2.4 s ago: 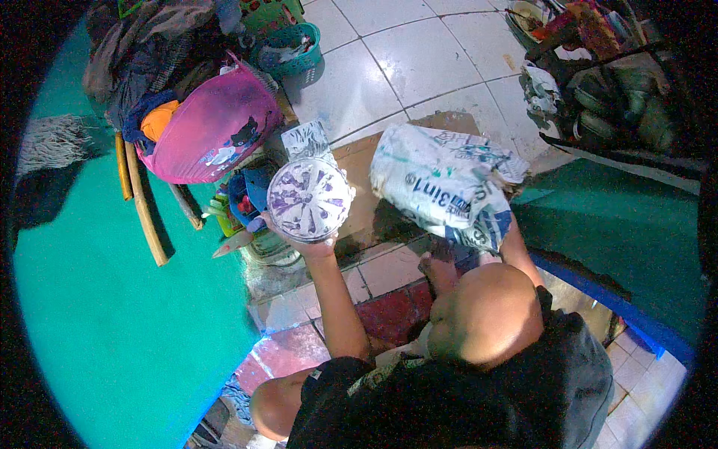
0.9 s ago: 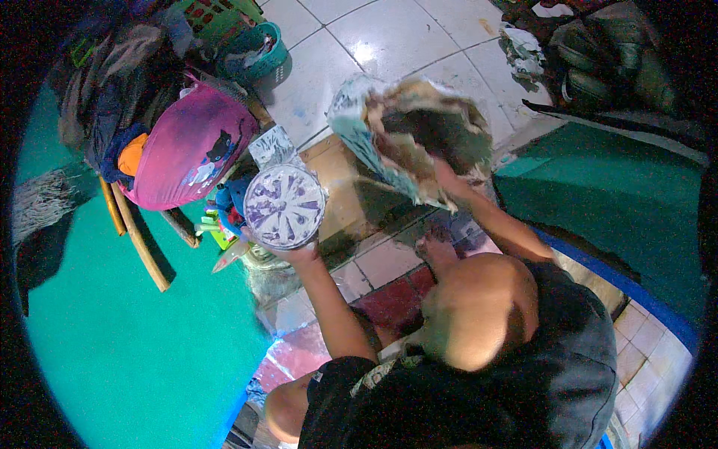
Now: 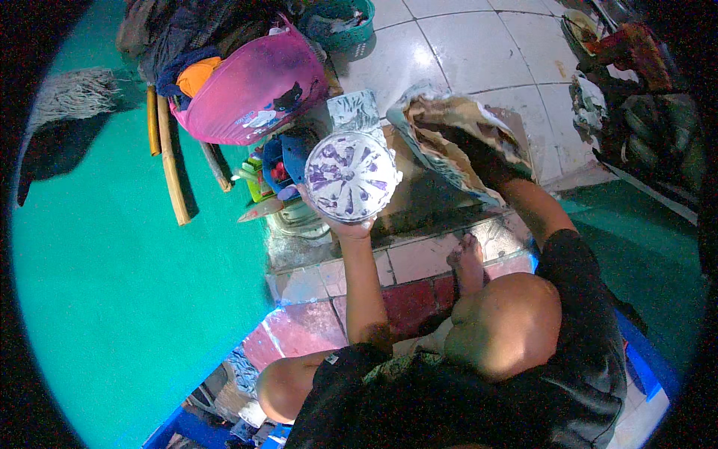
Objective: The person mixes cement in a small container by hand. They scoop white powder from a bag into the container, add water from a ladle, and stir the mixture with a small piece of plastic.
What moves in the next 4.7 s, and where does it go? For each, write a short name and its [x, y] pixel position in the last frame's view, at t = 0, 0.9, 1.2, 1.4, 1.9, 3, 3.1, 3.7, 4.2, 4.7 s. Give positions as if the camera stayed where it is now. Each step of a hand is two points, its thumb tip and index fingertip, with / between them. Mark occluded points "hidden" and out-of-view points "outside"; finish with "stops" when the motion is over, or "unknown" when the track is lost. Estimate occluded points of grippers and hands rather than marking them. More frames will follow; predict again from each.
small round plastic mixing container: hidden hidden hidden [391, 183] [409, 174] [409, 176] [410, 176] [407, 178] [409, 174] [370, 179]
flat rectangular plastic scraper: hidden hidden hidden [387, 113] [406, 112] [414, 113] [414, 114] [414, 116] [418, 111] [362, 116]
right hand: [430, 168]/[419, 155] [472, 157]/[463, 153] [467, 162]/[467, 148] [467, 163]/[460, 146] [431, 175]/[417, 144] [441, 162]/[432, 138] [439, 162]/[431, 137] [436, 184]/[411, 164] [428, 184]/[415, 159] [444, 172]/[442, 167]

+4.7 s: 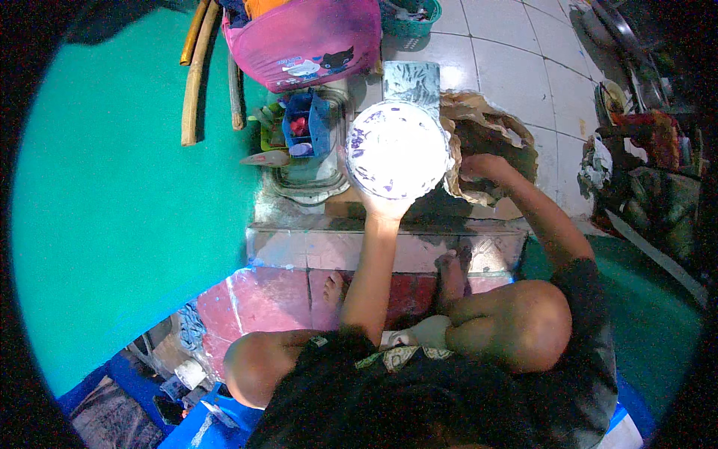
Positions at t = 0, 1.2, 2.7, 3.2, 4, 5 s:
small round plastic mixing container: [397, 150] [414, 153] [168, 404] [183, 448] [196, 448] [176, 386]
pale green plastic water ladle: hidden hidden [112, 296] [112, 296] [111, 287] [135, 268]
flat rectangular plastic scraper: [412, 85] [429, 90] [111, 360] [159, 439] outside [165, 387]
left hand: [341, 151]/[392, 120] [357, 150]/[400, 124] [190, 444]/[160, 417] outside/[175, 446] outside/[191, 448] [185, 407]/[175, 392]
right hand: [463, 175]/[462, 169] [458, 150]/[445, 136] [417, 140]/[419, 124] [278, 219]/[277, 202] [109, 337]/[110, 330] [120, 283]/[119, 278]

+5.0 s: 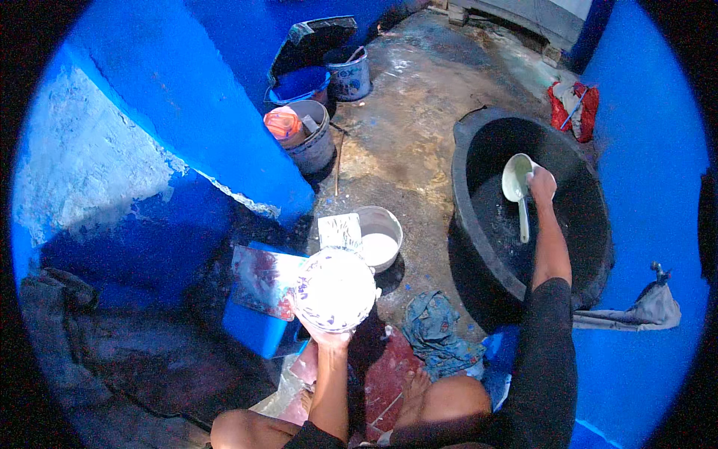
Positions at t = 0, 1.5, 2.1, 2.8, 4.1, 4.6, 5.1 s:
small round plastic mixing container: [335, 291] [394, 260] [398, 266] stops
pale green plastic water ladle: [519, 178] [473, 202] [450, 224] [441, 233] [415, 257] [404, 264] [404, 266]
flat rectangular plastic scraper: [340, 232] [399, 207] [397, 214] hidden hidden hidden [399, 218]
left hand: [289, 293]/[324, 261] [345, 252]/[382, 231] [352, 256]/[386, 234] [353, 259]/[390, 238] stops
right hand: [528, 174]/[534, 175] [508, 205]/[509, 194] [486, 232]/[492, 211] [486, 239]/[494, 215] [480, 251]/[488, 234] [481, 253]/[490, 248] [485, 242]/[492, 233]

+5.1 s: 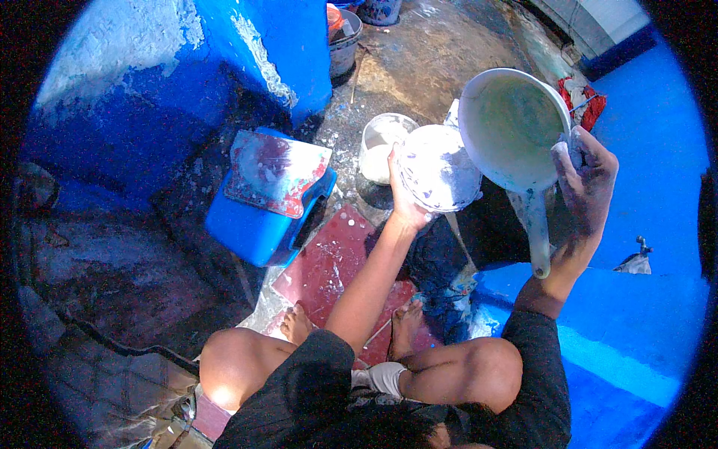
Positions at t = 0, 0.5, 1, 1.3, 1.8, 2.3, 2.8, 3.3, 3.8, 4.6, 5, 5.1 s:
small round plastic mixing container: [439, 168] [432, 168] [418, 169] [420, 170] [424, 175] [413, 180] [400, 176] [408, 180] [425, 198] [413, 190] [411, 185] [411, 181]
pale green plastic water ladle: [515, 130] [563, 125] [544, 168] [525, 185] [535, 143] stops
flat rectangular plastic scraper: [453, 114] [461, 122] [448, 121] [450, 123] [452, 128] [497, 121] [481, 143] [511, 125] [430, 133] [435, 144] [437, 146] [443, 145]
left hand: [393, 146]/[432, 135] [382, 148]/[423, 137] [366, 153]/[408, 141] [371, 155]/[409, 143] [367, 166]/[408, 145] [367, 163]/[410, 149] [350, 165]/[390, 150] [361, 164]/[396, 151] [388, 163]/[424, 160] [372, 161]/[405, 153] [371, 158]/[407, 149] [372, 156]/[409, 146]
right hand: [557, 144]/[561, 138] [601, 138]/[594, 135] [560, 172]/[555, 175] [543, 177]/[542, 183] [470, 146]/[462, 148] [499, 141]/[506, 128] [504, 166]/[507, 161] [533, 128]/[527, 111] [425, 112]/[425, 92] [431, 128]/[434, 124] [439, 139]/[444, 123] [443, 146]/[449, 126]

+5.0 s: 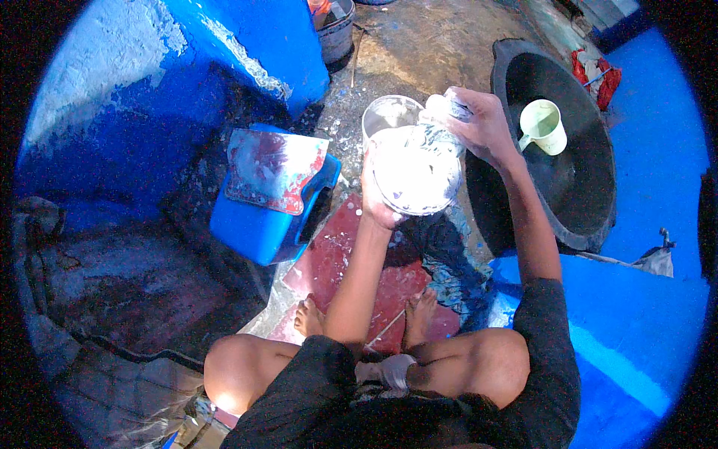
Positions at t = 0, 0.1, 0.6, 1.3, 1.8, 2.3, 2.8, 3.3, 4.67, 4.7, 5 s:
flat rectangular plastic scraper: [439, 129] [443, 128] [429, 129] [431, 146] [434, 145] [435, 146] [434, 142] [460, 123] stops
right hand: [441, 121]/[445, 103] [443, 129]/[449, 107] [436, 120]/[439, 102] [428, 160]/[421, 141] [431, 156]/[425, 134] [430, 153]/[426, 133] [432, 147]/[430, 129] [458, 103]/[463, 98] [460, 118]/[461, 110] [463, 114]/[464, 107] [459, 109]/[459, 104]

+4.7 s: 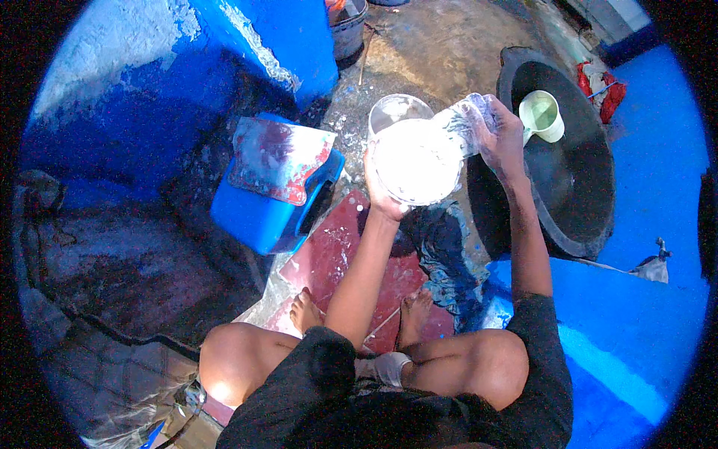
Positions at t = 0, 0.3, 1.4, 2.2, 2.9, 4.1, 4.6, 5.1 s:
small round plastic mixing container: [416, 163] [423, 168] [408, 160] [415, 170] [409, 168] [409, 162] [397, 153] [402, 159]
flat rectangular plastic scraper: [462, 126] [462, 129] [430, 141] [424, 148] [437, 143] [442, 135] [458, 144] [443, 140]
left hand: [367, 151]/[405, 128] [381, 143]/[417, 133] [368, 137]/[406, 126] [381, 140]/[410, 132] [373, 141]/[405, 135] [366, 146]/[400, 130] [351, 148]/[385, 128] [351, 156]/[375, 136]
right hand: [469, 116]/[471, 110] [465, 111]/[466, 107] [435, 154]/[425, 139] [435, 159]/[421, 149] [446, 149]/[435, 135] [447, 130]/[447, 119] [469, 132]/[468, 125] [456, 131]/[461, 120]

